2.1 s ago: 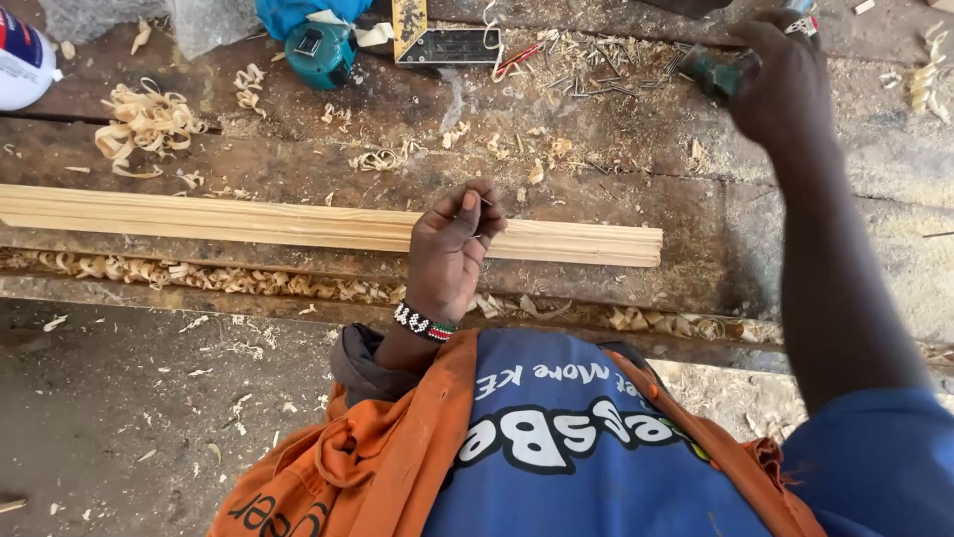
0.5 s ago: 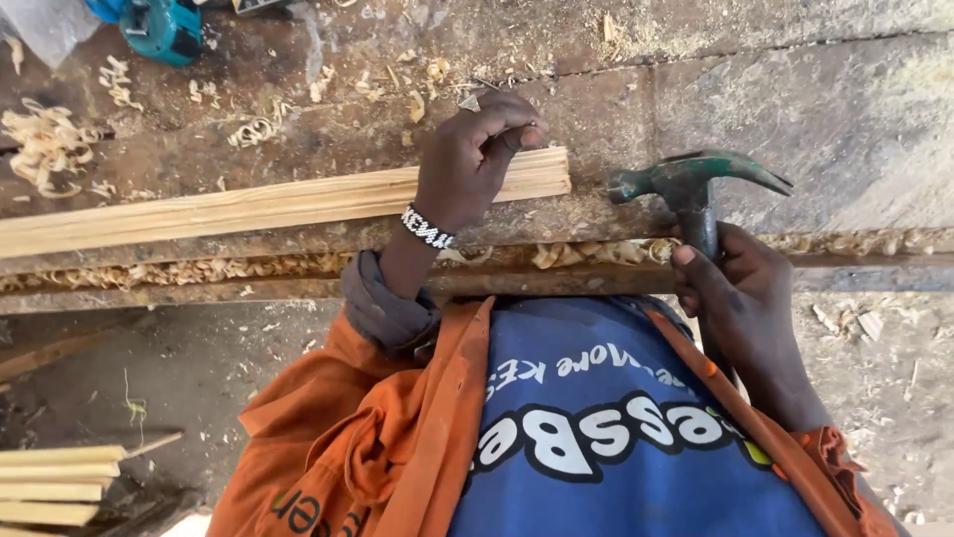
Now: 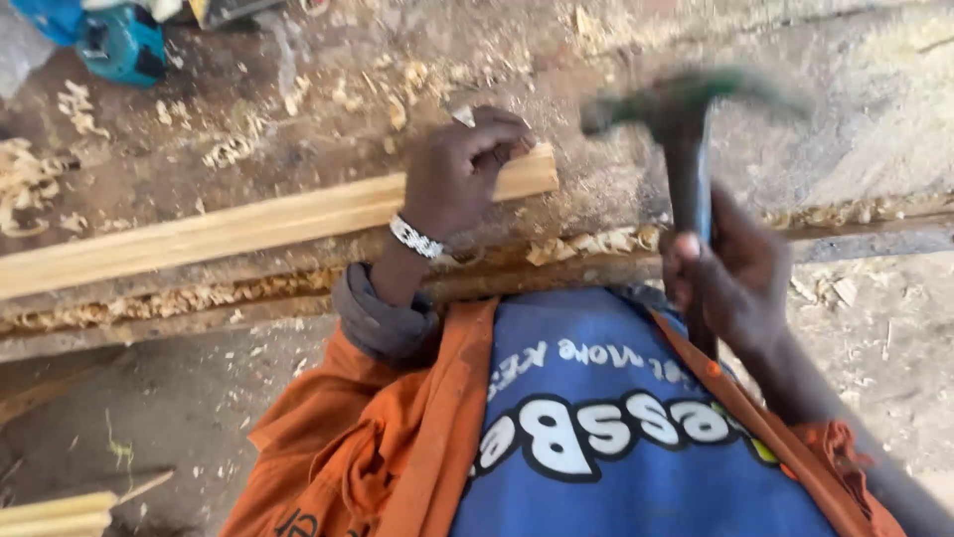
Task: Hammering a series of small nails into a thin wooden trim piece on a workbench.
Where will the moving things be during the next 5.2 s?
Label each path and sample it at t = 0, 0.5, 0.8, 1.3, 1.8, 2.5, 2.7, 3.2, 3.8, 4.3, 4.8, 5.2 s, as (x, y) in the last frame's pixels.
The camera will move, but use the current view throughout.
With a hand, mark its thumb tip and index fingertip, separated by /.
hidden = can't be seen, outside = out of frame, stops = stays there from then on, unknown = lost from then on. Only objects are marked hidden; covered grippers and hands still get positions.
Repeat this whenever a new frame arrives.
green-headed claw hammer: (686, 167) (654, 212) (626, 204) (601, 171) (635, 170) (627, 177) (663, 160) (731, 154) (668, 168) (651, 195) (618, 242) (619, 261)
small nail: hidden hidden hidden hidden hidden hidden (455, 121) (474, 150) (494, 181) (503, 193) (511, 204) (504, 209)
left hand: (515, 145)/(524, 133) (509, 151)/(516, 144) (510, 144)/(520, 141) (510, 156)/(520, 149) (507, 154)/(521, 147) (435, 116)/(426, 109) (441, 98)/(454, 80) (470, 108)/(476, 101) (481, 180)/(496, 169) (493, 188)/(512, 190) (515, 194)/(516, 194) (501, 188)/(508, 198)
right hand: (680, 241)/(668, 195) (597, 322)/(615, 323) (622, 318)/(658, 243) (651, 277)/(658, 213) (672, 285)/(684, 218) (653, 272)/(671, 217) (643, 258)/(647, 268) (693, 247)/(688, 267) (650, 258)/(645, 267) (639, 275)/(634, 291) (633, 339)/(656, 286) (625, 340)/(651, 306)

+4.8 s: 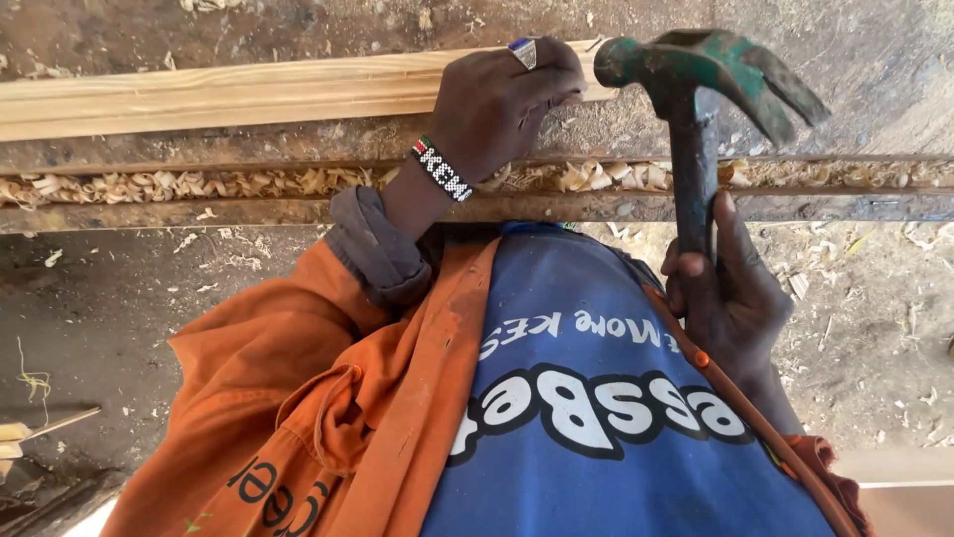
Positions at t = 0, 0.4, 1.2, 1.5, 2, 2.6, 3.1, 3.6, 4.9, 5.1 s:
green-headed claw hammer: (693, 149) (679, 179) (675, 141) (661, 108) (629, 69) (613, 21) (568, 29) (558, 43) outside outside
small nail: (569, 97) (561, 102) (583, 99) (593, 97) stops
small nail: hidden hidden hidden hidden hidden (443, 38) (454, 42) (458, 44) (495, 68) (495, 68)
left hand: (574, 88)/(577, 85) (556, 80)/(569, 88) (480, 17)/outside (508, 86)/(516, 34) (587, 169)/(603, 148) (429, 26)/(442, 21) (437, 38)/(443, 28) (437, 43)/(440, 34) outside/(478, 25) (549, 31)/(521, 30)
right hand: (690, 261)/(728, 203) (669, 269)/(708, 230) (667, 237)/(701, 193) (596, 201)/(610, 203) (587, 158)/(597, 174) (611, 128)/(620, 134) (609, 147)/(623, 55) (610, 156)/(617, 72) (775, 27)/(769, 70) (783, 40)/(771, 60)

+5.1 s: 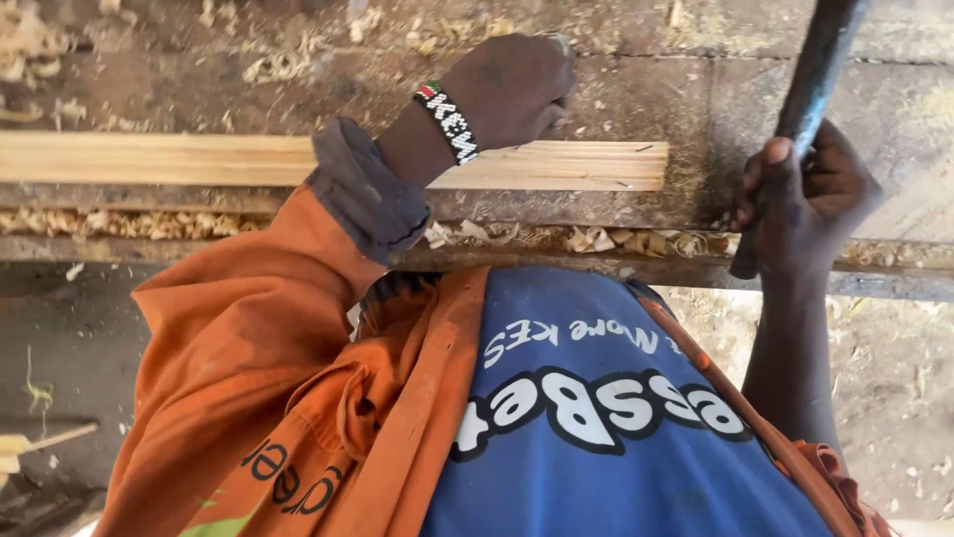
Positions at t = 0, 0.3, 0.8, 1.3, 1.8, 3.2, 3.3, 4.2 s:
green-headed claw hammer: (818, 67) (824, 80) (827, 95) (801, 126) (629, 247) (690, 214) (785, 184) outside
small nail: (539, 123) (526, 127) (504, 134) (512, 183) (513, 190) hidden hidden (622, 140)
left hand: (568, 114)/(543, 111) (559, 111)/(538, 103) (487, 124)/(509, 126) (496, 175)/(519, 175) (495, 182)/(515, 181) (456, 183)/(449, 136) (449, 202)/(418, 127) (491, 4)/(498, 21)
right hand: (773, 148)/(764, 159) (787, 143)/(773, 154) (795, 134)/(778, 155) (779, 161)/(763, 180) (628, 332)/(663, 276) (662, 302)/(701, 240) (730, 271)/(760, 226) (863, 177)/(851, 196)

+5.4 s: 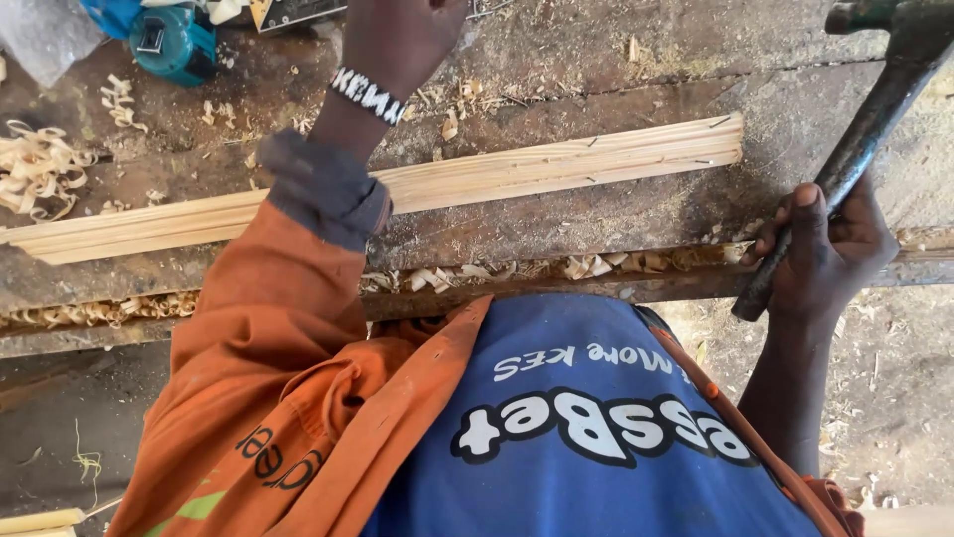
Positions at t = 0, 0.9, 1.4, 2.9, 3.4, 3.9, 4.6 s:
green-headed claw hammer: (879, 116) (798, 119) (600, 169) (573, 147) (572, 150) (587, 163) (863, 85)
small nail: hidden (469, 145) (482, 147) (500, 159) stops
left hand: (424, 9)/(434, 14) (459, 151)/(456, 145) (463, 155)/(465, 145) (428, 135)/(434, 106) (416, 111)/(374, 79) (401, 111)/(378, 108) (458, 136)/(466, 134)
right hand: (809, 177)/(806, 192) (757, 188)/(752, 213) (618, 258)/(640, 188) (610, 241)/(616, 173) (613, 241)/(622, 176) (616, 262)/(633, 186) (817, 130)/(822, 161)

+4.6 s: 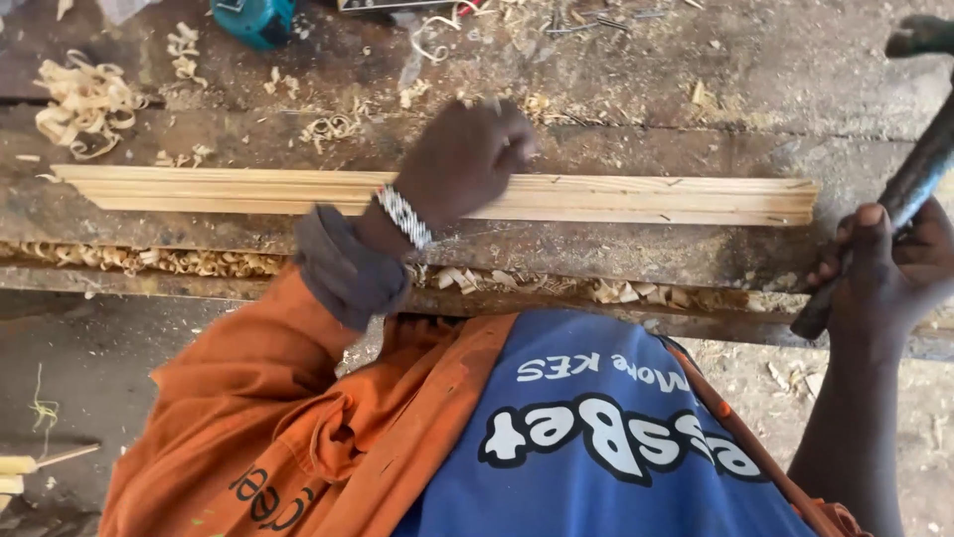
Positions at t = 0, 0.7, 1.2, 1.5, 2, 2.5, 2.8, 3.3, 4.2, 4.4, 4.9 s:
green-headed claw hammer: (924, 161) outside (932, 179) (921, 189) (898, 213) (664, 286) (638, 283) (693, 290) (932, 226) outside outside
small nail: hidden hidden (524, 134) (552, 207) stops
left hand: (524, 142)/(531, 141) (561, 9)/(543, 32) (509, 134)/(528, 126) (549, 202)/(558, 201) (537, 205)/(559, 207) (541, 206)/(551, 209) (540, 204)/(553, 212) (492, 163)/(517, 155) (532, 90)/(524, 116) (573, 23)/(556, 40) outside/(576, 22)
right hand: (873, 196)/(870, 226) (895, 195)/(883, 225) (894, 194)/(891, 208) (893, 199)/(883, 220) (891, 231)/(866, 248) (659, 367)/(690, 336) (640, 368)/(666, 330) (679, 376)/(713, 350) (869, 238)/(867, 234) (891, 238)/(886, 230) (904, 237)/(894, 228)

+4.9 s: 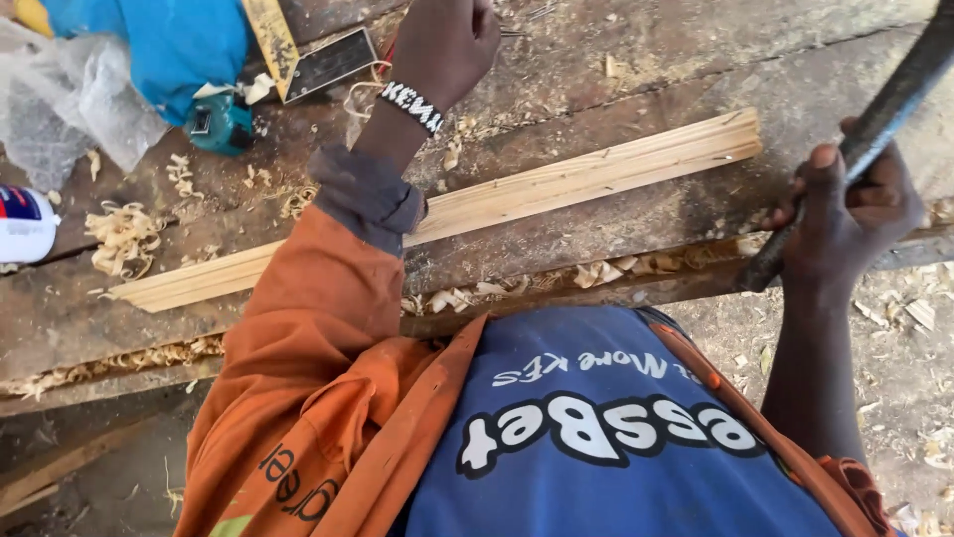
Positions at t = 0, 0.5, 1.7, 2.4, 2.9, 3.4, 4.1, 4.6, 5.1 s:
green-headed claw hammer: (899, 97) (794, 230) (446, 186) (434, 156) (540, 146) (790, 113) (793, 106) (797, 110) (804, 113)
small nail: hidden (366, 193) (399, 199) (396, 208) stops
left hand: (486, 20)/(471, 47) (361, 189)/(368, 188) (386, 205)/(386, 200) (307, 210)/(281, 187) (310, 212)/(286, 189) (459, 45)/(450, 75) unknown
right hand: (827, 147)/(827, 138) (810, 162)/(812, 184) (501, 251)/(491, 195) (495, 246)/(479, 174) (550, 238)/(571, 218) (733, 187)/(743, 208) (744, 173)/(756, 202) (746, 172)/(758, 200) (753, 175)/(761, 199)

